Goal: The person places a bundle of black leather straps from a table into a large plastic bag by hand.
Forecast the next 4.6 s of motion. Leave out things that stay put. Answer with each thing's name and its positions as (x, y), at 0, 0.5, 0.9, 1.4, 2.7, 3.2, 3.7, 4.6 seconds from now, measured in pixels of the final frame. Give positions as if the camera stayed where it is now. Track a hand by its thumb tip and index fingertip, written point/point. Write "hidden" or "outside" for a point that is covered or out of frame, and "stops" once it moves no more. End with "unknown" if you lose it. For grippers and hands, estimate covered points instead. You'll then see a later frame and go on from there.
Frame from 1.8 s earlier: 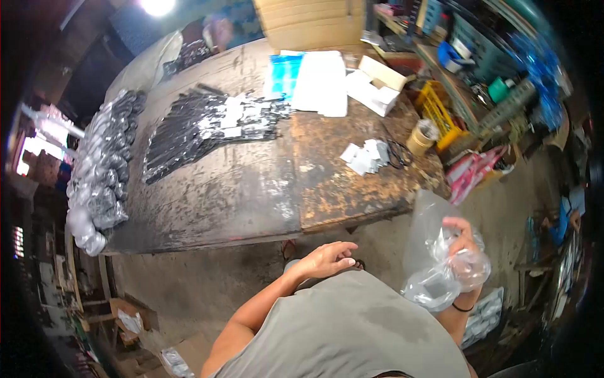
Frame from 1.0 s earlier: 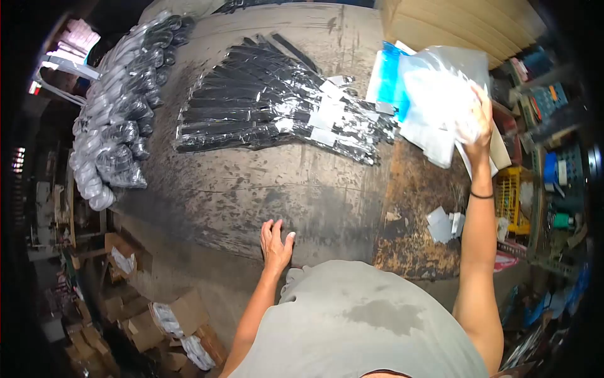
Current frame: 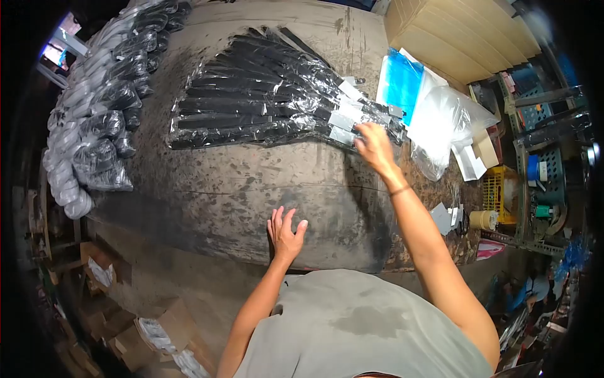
bundle of black leather straps: hidden (313, 121) (272, 108) (164, 208) (232, 163) (277, 132) (203, 169) (253, 174)
left hand: (304, 223)/(291, 209) (300, 156)/(303, 154) (264, 110)/(269, 104) (131, 226)/(134, 198) (223, 168)/(231, 153) (285, 125)/(292, 117) (173, 198)/(169, 152) (286, 174)/(287, 152)
right hand: (360, 140)/(360, 126) (326, 118)/(324, 107) (299, 134)/(297, 110) (317, 138)/(320, 122) (316, 122)/(322, 106) (311, 120)/(318, 105) (318, 129)/(324, 115) (314, 111)/(317, 94)

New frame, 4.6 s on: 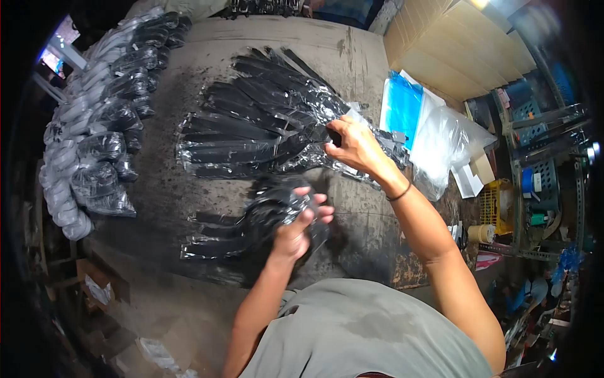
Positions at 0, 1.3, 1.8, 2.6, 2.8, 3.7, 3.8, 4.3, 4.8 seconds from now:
bundle of black leather straps: (274, 213) (451, 328) outside outside outside outside stops
left hand: (308, 214)/(305, 190) (442, 325)/(461, 271) outside outside outside outside outside outside outside
right hand: (330, 147)/(333, 129) (439, 352)/(476, 341) outside unknown

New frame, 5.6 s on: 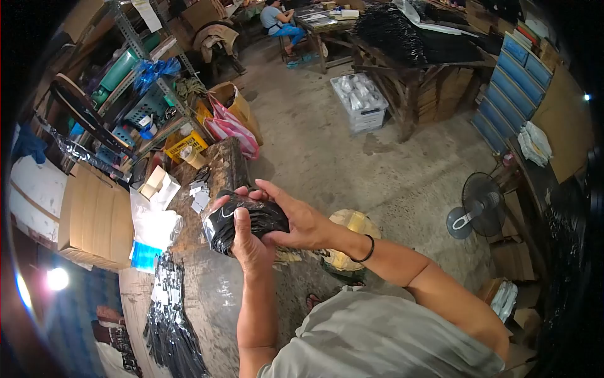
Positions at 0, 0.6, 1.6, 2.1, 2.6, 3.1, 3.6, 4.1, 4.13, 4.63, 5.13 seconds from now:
bundle of black leather straps: (247, 222) (178, 269) (125, 273) (139, 278) (137, 291) (136, 286) (137, 292) (121, 279) (120, 274) (123, 250) (116, 257)
left hand: (240, 211)/(226, 199) (183, 264)/(163, 253) (106, 291)/(111, 269) (115, 298)/(119, 280) (119, 316)/(122, 299) (115, 311)/(120, 295) (118, 322)/(116, 301) (110, 283)/(112, 273) (109, 279)/(110, 270) (109, 252)/(108, 246) (135, 227)/(123, 235)
right hand: (270, 240)/(261, 181) (228, 283)/(200, 244) (126, 266)/(123, 264) (134, 276)/(134, 278) (129, 288)/(130, 291) (128, 284)/(128, 286) (131, 295)/(119, 292) (119, 272)/(106, 263) (117, 268)/(105, 259) (114, 248)/(104, 238) (107, 240)/(90, 238)

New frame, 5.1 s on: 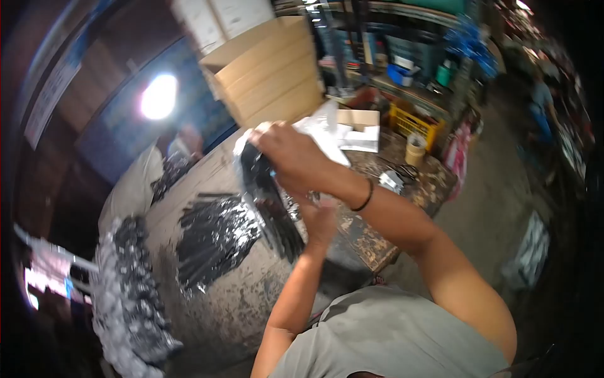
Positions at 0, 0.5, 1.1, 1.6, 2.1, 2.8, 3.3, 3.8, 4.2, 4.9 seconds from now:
bundle of black leather straps: (266, 194) (250, 179) (248, 198) (218, 204) (203, 213) (213, 198) (209, 199) (212, 203) (202, 209) (206, 197)
left hand: (330, 198)/(299, 173) (243, 201)/(237, 168) (268, 217)/(262, 195) (242, 218)/(232, 188) (246, 225)/(227, 182) (253, 229)/(241, 185) (256, 223)/(241, 186) (246, 219)/(241, 185) (239, 218)/(238, 203) (238, 210)/(235, 188)
right hand: (273, 159)/(253, 135) (241, 146)/(215, 125) (227, 159)/(191, 151) (197, 168)/(155, 182) (171, 181)/(128, 200) (189, 155)/(150, 169) (181, 166)/(141, 174) (182, 168)/(144, 176) (164, 181)/(134, 177) (177, 158)/(167, 143)

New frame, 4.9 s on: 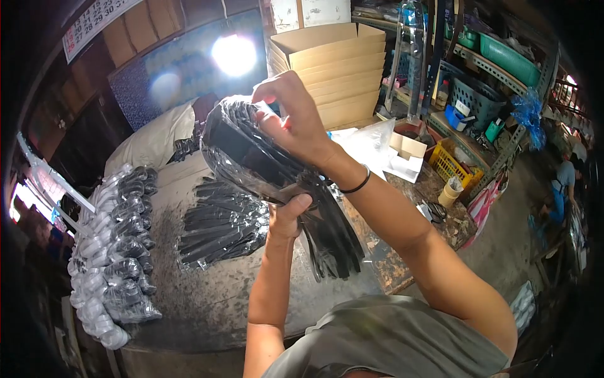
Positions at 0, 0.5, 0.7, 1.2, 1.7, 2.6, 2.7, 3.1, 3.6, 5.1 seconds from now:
bundle of black leather straps: (278, 175) (270, 176) (270, 175) (263, 179) (259, 185) (290, 187) (290, 193) (288, 203) (285, 206) (288, 197)
left hand: (307, 200)/(306, 175) (294, 197)/(295, 174) (298, 202)/(296, 180) (293, 206)/(285, 185) (282, 215)/(280, 189) (303, 213)/(301, 191) (302, 216)/(302, 195) (307, 218)/(315, 196) (296, 235)/(299, 208) (287, 182)/(260, 126)
right hand: (263, 118)/(259, 97) (312, 176)/(312, 174) (312, 180)/(311, 178) (306, 182)/(303, 173) (304, 191)/(296, 181) (324, 187)/(321, 180) (324, 192)/(322, 186) (322, 205)/(319, 203) (303, 176)/(250, 134) (296, 154)/(262, 134)

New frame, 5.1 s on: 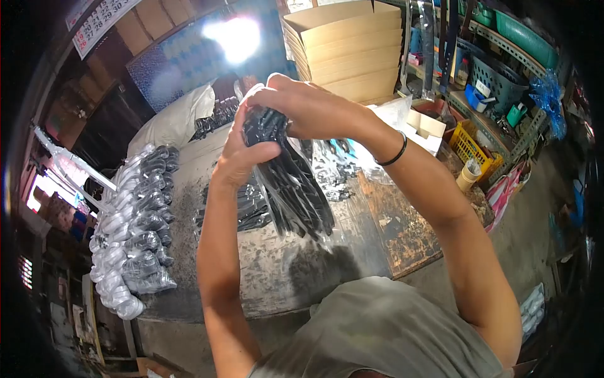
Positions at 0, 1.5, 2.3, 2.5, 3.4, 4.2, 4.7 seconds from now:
bundle of black leather straps: (281, 165) (284, 146) (293, 156) (289, 153) (294, 158) (300, 148) (297, 167)
left hand: (277, 150)/(258, 101) (298, 197)/(312, 162) (326, 202)/(327, 189) (322, 202)/(321, 183) (317, 177)/(315, 157) (325, 177)/(320, 153) (319, 190)/(312, 168)
right hand: (289, 124)/(254, 106) (274, 90)/(237, 64) (281, 103)/(257, 83) (273, 105)/(247, 87) (260, 105)/(240, 93) (332, 128)/(318, 99) (321, 148)/(304, 116)

